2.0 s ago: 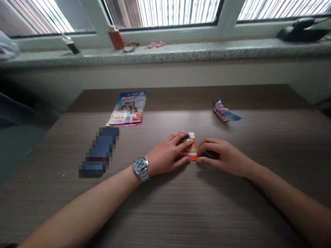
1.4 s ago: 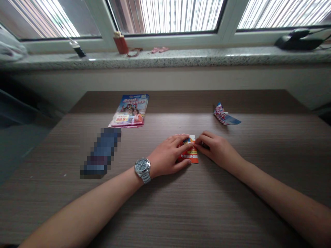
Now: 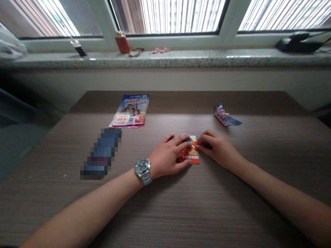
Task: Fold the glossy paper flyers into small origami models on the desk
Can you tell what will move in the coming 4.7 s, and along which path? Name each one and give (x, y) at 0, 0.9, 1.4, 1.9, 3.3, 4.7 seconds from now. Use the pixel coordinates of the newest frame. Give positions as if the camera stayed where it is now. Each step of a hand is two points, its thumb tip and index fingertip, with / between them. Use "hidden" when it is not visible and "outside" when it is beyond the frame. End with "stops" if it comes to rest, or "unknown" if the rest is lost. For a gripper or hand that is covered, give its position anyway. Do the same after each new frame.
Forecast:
red and white folded flyer: (190, 149) (191, 149) (192, 148) (191, 148) (191, 142) (187, 142)
left hand: (192, 163)/(195, 146) (191, 160)/(196, 145) (189, 159)/(196, 145) (191, 161)/(193, 142) (186, 155)/(190, 141) (189, 157)/(188, 147)
right hand: (197, 146)/(198, 147) (202, 157)/(196, 151) (198, 149)/(191, 136) (196, 149)/(190, 136) (202, 150)/(194, 145) (202, 150)/(194, 146)

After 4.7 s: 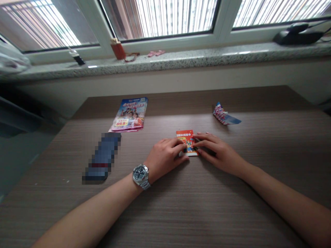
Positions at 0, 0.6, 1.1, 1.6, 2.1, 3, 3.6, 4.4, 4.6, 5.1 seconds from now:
left hand: (188, 158)/(187, 148) (182, 151)/(192, 139) (179, 150)/(189, 142) (172, 142)/(179, 138) (183, 155)/(184, 143) (190, 164)/(193, 154) (192, 170)/(200, 155) (191, 168)/(197, 154) stops
right hand: (201, 151)/(193, 147) (199, 155)/(194, 152) (198, 156)/(191, 154) (200, 154)/(193, 151) (200, 155)/(193, 150) (205, 149)/(199, 149) (201, 146)/(199, 145) (202, 150)/(194, 145) (203, 157)/(191, 148) (202, 157)/(191, 147)

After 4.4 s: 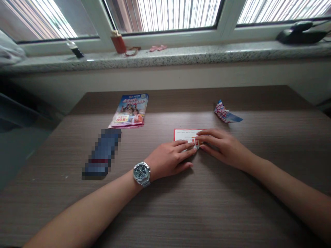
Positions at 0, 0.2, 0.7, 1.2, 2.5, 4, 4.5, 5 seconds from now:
left hand: (192, 165)/(198, 151) (191, 164)/(198, 151) (191, 163)/(197, 151) (191, 163)/(196, 151) (190, 165)/(196, 154) (189, 175)/(197, 154) stops
right hand: (203, 147)/(195, 142) (203, 154)/(192, 145) (203, 154)/(192, 144) (203, 154)/(192, 144) (204, 156)/(192, 146) (204, 157)/(193, 149) (202, 150)/(198, 148) (200, 147)/(200, 148)

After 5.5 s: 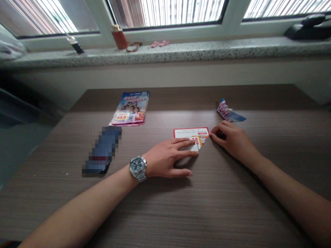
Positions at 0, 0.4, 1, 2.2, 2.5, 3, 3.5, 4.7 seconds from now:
left hand: (191, 175)/(199, 154) (190, 172)/(199, 155) (188, 172)/(200, 157) (183, 156)/(195, 150) (184, 156)/(193, 151) (187, 151)/(190, 145) (188, 147)/(190, 136) (185, 144)/(183, 145)
right hand: (211, 134)/(212, 137) (212, 136)/(212, 137) (205, 151)/(195, 145) (205, 155)/(193, 150) (205, 155)/(193, 150) (204, 161)/(193, 156) (202, 163)/(190, 156) (203, 165)/(193, 160)

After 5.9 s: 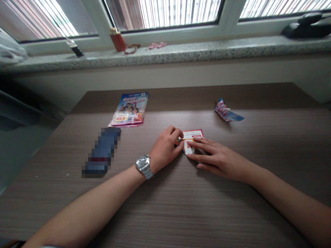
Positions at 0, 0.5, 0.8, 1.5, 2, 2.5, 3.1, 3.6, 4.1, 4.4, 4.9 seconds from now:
left hand: (183, 141)/(184, 140) (186, 150)/(191, 144) (187, 156)/(193, 146) (187, 158)/(194, 145) (192, 164)/(197, 148) (191, 162)/(197, 145) (191, 162)/(196, 144) (191, 161)/(197, 145) (189, 161)/(195, 145) stops
right hand: (201, 165)/(189, 158) (203, 162)/(191, 156) (204, 162)/(192, 153) (203, 157)/(193, 144) (206, 154)/(195, 148) (206, 156)/(195, 145) (202, 153)/(193, 141) (204, 155)/(193, 145) (206, 162)/(193, 149) (207, 166)/(193, 152) (207, 167)/(194, 155)

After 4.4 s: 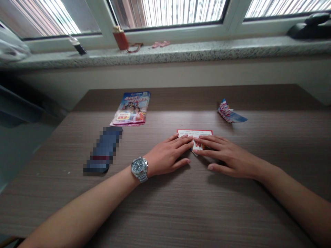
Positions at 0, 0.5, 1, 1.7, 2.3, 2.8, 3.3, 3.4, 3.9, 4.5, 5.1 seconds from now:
red and white folded flyer: (195, 141) (196, 141) (196, 142) (196, 142) (194, 140) (188, 140) (187, 144) (186, 145) stops
left hand: (190, 162)/(196, 145) (190, 161)/(196, 145) (189, 162)/(196, 144) (183, 159)/(191, 144) (179, 156)/(184, 141) (182, 161)/(187, 148) (187, 167)/(193, 150) (188, 168)/(194, 150) stops
right hand: (209, 167)/(195, 153) (209, 168)/(196, 156) (207, 167)/(195, 155) (208, 169)/(195, 156) (207, 168)/(195, 155) (207, 161)/(198, 153) (206, 148)/(202, 145) (206, 144)/(204, 144) (205, 139)/(205, 141) (203, 141)/(206, 144) (199, 153)/(204, 154)

